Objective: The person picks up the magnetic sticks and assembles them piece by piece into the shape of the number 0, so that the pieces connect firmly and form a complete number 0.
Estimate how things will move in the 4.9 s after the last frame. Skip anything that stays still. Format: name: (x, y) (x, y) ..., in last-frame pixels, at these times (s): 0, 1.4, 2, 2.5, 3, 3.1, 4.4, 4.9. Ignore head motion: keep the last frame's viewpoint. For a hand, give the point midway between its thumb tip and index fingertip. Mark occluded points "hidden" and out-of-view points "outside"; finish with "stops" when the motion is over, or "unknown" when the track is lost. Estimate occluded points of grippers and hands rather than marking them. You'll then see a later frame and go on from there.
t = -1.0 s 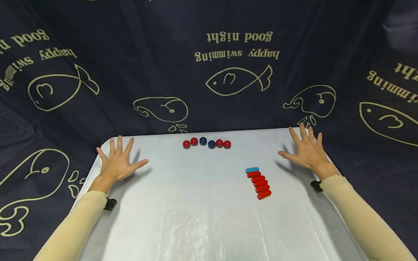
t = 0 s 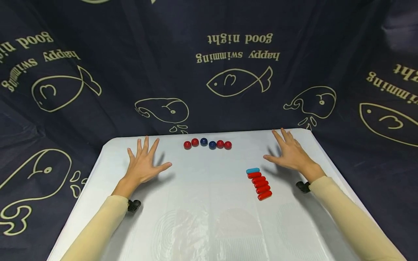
light blue magnetic stick: (253, 170) (252, 170) (245, 165) (227, 166) (216, 172) stops
left hand: (164, 152) (231, 166) (230, 167) (222, 166) (213, 171) (212, 171) stops
right hand: (270, 144) (258, 170) (250, 165) (232, 166) (220, 172) (219, 172) (228, 143) (229, 143)

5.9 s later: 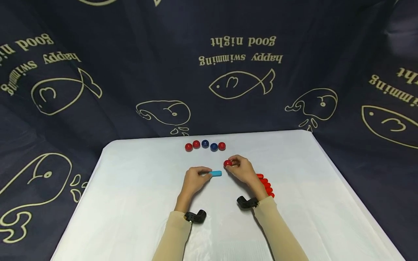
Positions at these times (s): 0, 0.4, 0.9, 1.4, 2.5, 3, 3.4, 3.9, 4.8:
red magnetic ball: (189, 147) (189, 147) (189, 147) (189, 147) (189, 147) (189, 147) (188, 147) (189, 151) (200, 165)
left hand: (211, 174) (212, 173) (211, 172) (210, 172) (201, 161) (191, 148) (190, 146) (190, 151) (200, 166)

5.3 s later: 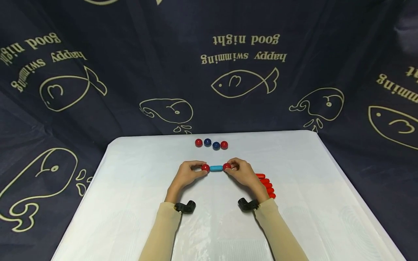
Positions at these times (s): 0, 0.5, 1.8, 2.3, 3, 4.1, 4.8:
red magnetic stick: (260, 175) (260, 175) (260, 175) (259, 176) (257, 176) (238, 167) (224, 172)
right hand: (227, 167) (227, 167) (228, 166) (238, 163) (258, 175) (240, 170) (225, 174)

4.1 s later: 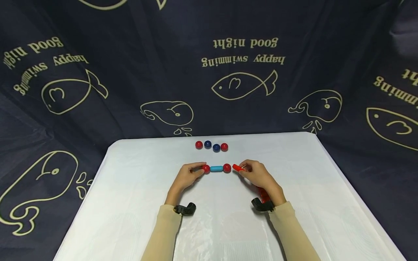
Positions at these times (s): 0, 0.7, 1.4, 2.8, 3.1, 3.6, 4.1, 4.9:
red magnetic stick: (238, 168) (224, 173) (213, 172) (208, 177) stops
right hand: (241, 171) (226, 176) (216, 175) (209, 182) stops

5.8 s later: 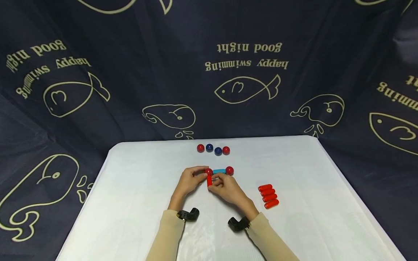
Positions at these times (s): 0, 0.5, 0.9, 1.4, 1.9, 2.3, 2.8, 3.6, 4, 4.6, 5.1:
red magnetic ball: (226, 150) (226, 150) (226, 150) (226, 150) (226, 150) (225, 150) (228, 151) (228, 155) (225, 163) (217, 182) (212, 191)
right hand: (210, 184) (211, 183) (216, 173) (229, 154) (231, 150) (228, 149) (229, 150) (230, 155) (227, 164) (217, 183) (213, 192)

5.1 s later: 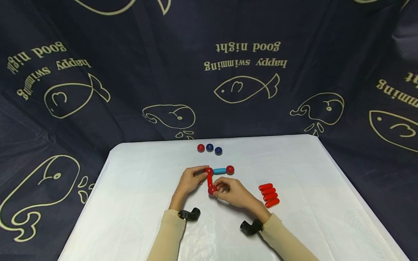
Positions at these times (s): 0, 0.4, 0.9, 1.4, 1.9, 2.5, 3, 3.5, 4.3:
red magnetic stick: (210, 181) (211, 181) (210, 180) (211, 176) (212, 173) stops
left hand: (209, 171) (209, 171) (207, 170) (208, 175) (212, 184) stops
right hand: (213, 192) (213, 193) (212, 192) (213, 187) (213, 184) (221, 183) (255, 181) (270, 184) (268, 184)

